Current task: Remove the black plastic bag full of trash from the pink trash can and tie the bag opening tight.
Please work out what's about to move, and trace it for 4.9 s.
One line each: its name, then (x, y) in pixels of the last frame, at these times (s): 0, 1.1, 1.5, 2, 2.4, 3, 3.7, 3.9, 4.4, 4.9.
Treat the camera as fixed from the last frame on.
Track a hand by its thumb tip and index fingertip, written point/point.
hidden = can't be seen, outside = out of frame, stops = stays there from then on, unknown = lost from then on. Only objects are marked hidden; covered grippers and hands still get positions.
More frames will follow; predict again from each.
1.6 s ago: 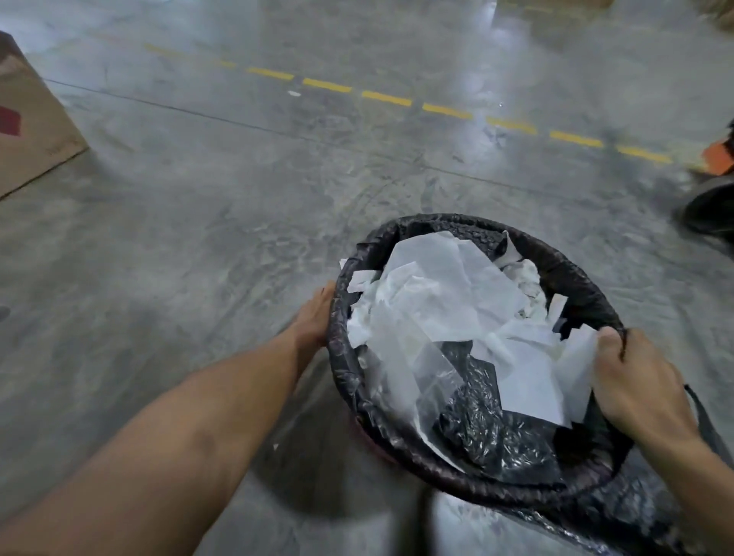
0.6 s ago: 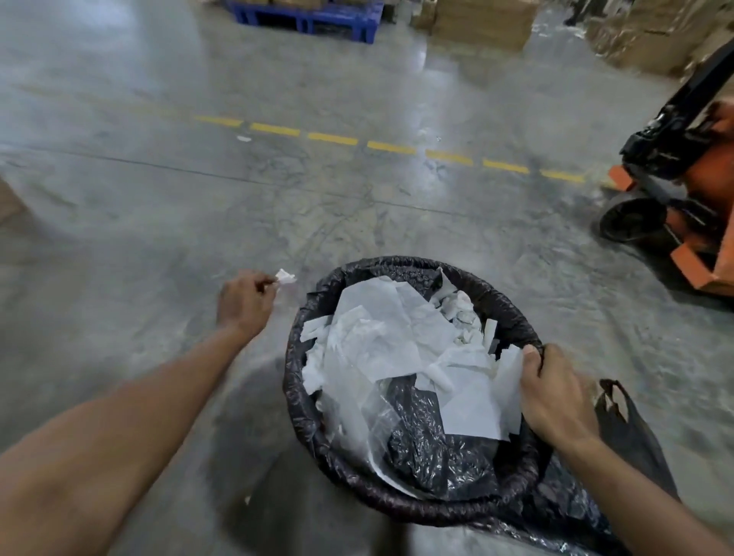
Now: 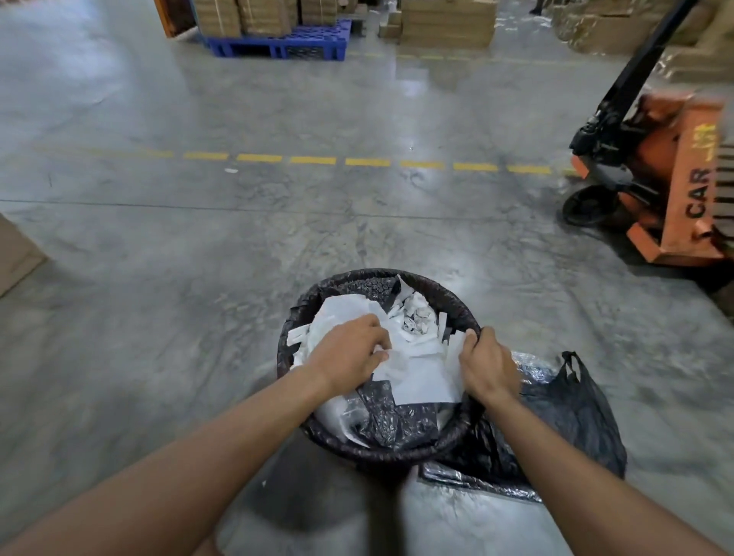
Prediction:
pink perforated trash can: (381, 378) (382, 395) stops
black bag full of paper trash: (381, 365) (382, 365) (385, 367) (384, 366) (383, 366) (383, 367) (378, 381) (381, 385) (383, 378) (384, 399)
left hand: (390, 350)/(388, 349) (304, 338)/(303, 358) (296, 303)/(289, 322) (309, 304)/(303, 317) (314, 305)/(321, 320) (279, 288)/(280, 303) (257, 389)/(252, 399) (237, 352)/(233, 372) (335, 279)/(339, 278) (404, 331)/(417, 349)
right hand: (473, 329)/(479, 345) (463, 336)/(468, 352) (465, 301)/(465, 311) (450, 298)/(453, 299) (436, 290)/(436, 293) (476, 293)/(475, 294) (516, 413)/(526, 420) (540, 349)/(547, 360) (466, 289)/(472, 295) (393, 320)/(395, 316)

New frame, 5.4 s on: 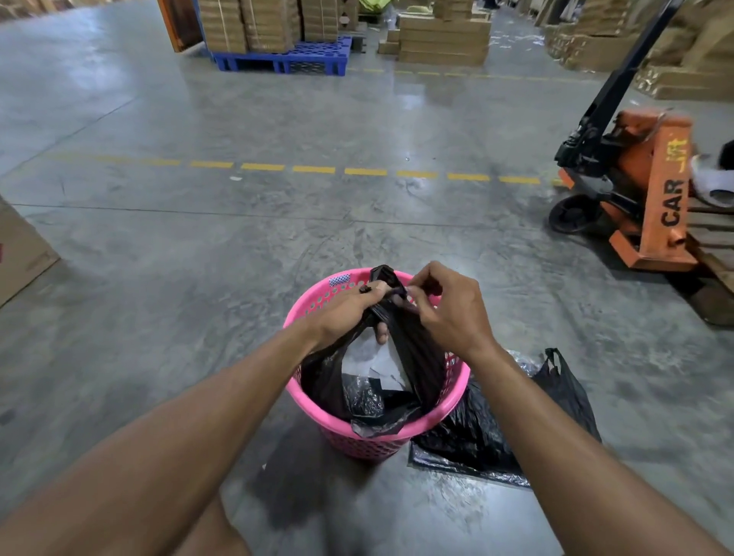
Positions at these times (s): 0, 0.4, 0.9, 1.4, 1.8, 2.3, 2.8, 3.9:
left hand: (385, 283)/(401, 308) (386, 279)/(396, 304) (383, 280)/(401, 303) (393, 325)/(383, 327) (387, 323)/(383, 321) (343, 337)/(330, 343) (333, 351)/(322, 360) (376, 308)/(387, 326)
right hand: (412, 290)/(414, 291) (406, 302)/(400, 297) (392, 351)/(399, 351) (415, 309)/(400, 291) (401, 301)/(397, 297) (422, 326)/(424, 322) (437, 334)/(435, 328) (409, 318)/(405, 314)

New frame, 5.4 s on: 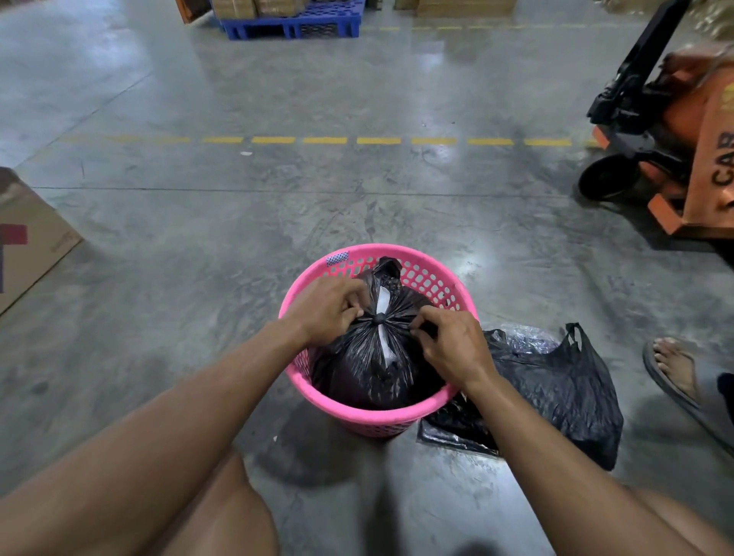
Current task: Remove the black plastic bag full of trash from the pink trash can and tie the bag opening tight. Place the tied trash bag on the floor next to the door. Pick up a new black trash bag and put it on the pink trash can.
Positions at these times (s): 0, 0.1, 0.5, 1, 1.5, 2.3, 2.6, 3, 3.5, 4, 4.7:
black bag full of paper trash: (376, 344) (377, 344) (389, 340) (396, 277) (140, 217) outside outside outside outside outside outside
left hand: (355, 311)/(364, 308) (368, 323)/(369, 314) (378, 323)/(375, 312) (342, 218)/(345, 210) (34, 104)/(38, 94) outside outside outside outside outside (158, 363)/(175, 351)
right hand: (415, 330)/(413, 328) (421, 322)/(420, 316) (471, 309)/(471, 305) (472, 274)/(471, 263) (281, 210)/(291, 194) outside outside outside outside outside (224, 325)/(236, 312)

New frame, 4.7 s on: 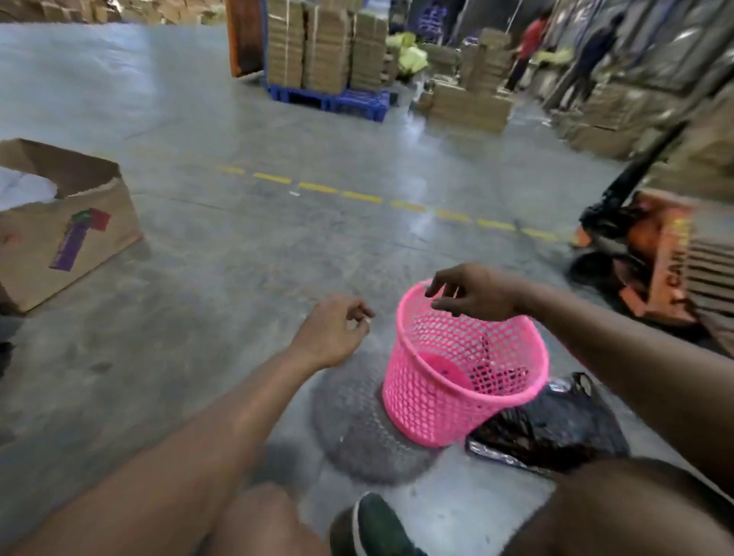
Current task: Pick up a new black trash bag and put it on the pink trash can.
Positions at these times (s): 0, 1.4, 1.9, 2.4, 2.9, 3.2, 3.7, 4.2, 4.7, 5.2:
pink perforated trash can: (459, 365) (472, 350) (495, 347) (506, 349) stops
empty black plastic bag: (550, 422) (548, 417) (650, 349) (641, 275) (472, 342) (469, 362) (476, 355) (491, 328) (484, 347) (474, 367)
left hand: (368, 329)/(374, 324) (504, 415)/(488, 407) (549, 417)/(519, 389) (560, 234)/(531, 246) (471, 305)/(458, 296) (480, 313)/(475, 324) (462, 286)/(466, 300) (430, 268)/(435, 264) (423, 365)/(410, 312) (407, 384)/(392, 325)
right hand: (435, 306)/(433, 300) (584, 420)/(588, 429) (671, 345)/(665, 342) (675, 270)/(655, 266) (494, 350)/(498, 329) (477, 347)/(480, 346) (478, 311)/(491, 294) (548, 296)/(524, 281) (576, 377)/(570, 343) (580, 396)/(565, 372)

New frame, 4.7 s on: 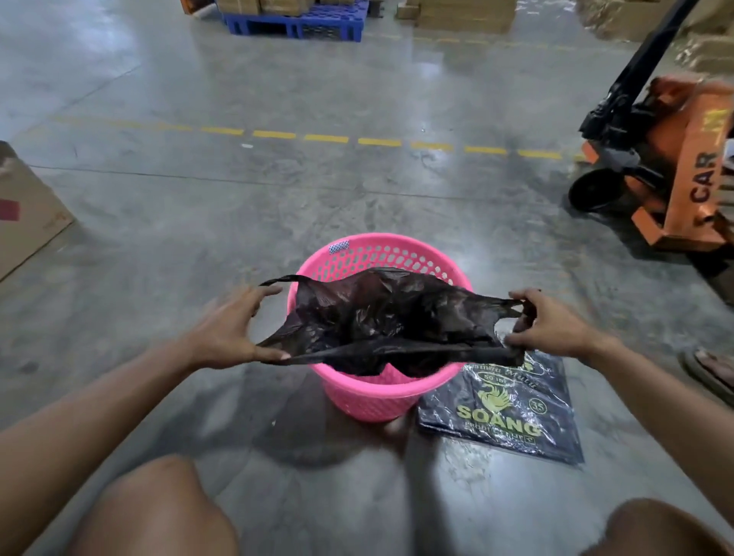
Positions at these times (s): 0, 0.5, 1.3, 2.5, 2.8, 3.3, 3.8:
pink perforated trash can: (377, 332) (377, 332) (377, 332) (377, 332) (377, 332) (377, 332) (391, 340)
empty black plastic bag: (388, 321) (377, 346) (387, 329) (385, 317) (386, 321) (384, 318) (391, 321)
left hand: (289, 359)/(286, 290) (283, 380)/(273, 307) (292, 305)/(302, 297) (328, 242)/(322, 252) (305, 269)/(312, 276) (277, 289)/(285, 307) (314, 311)/(305, 291)
right hand: (508, 345)/(509, 301) (508, 371)/(488, 343) (479, 275)/(480, 286) (434, 240)/(450, 251) (444, 272)/(444, 290) (486, 306)/(480, 313) (468, 328)/(470, 313)

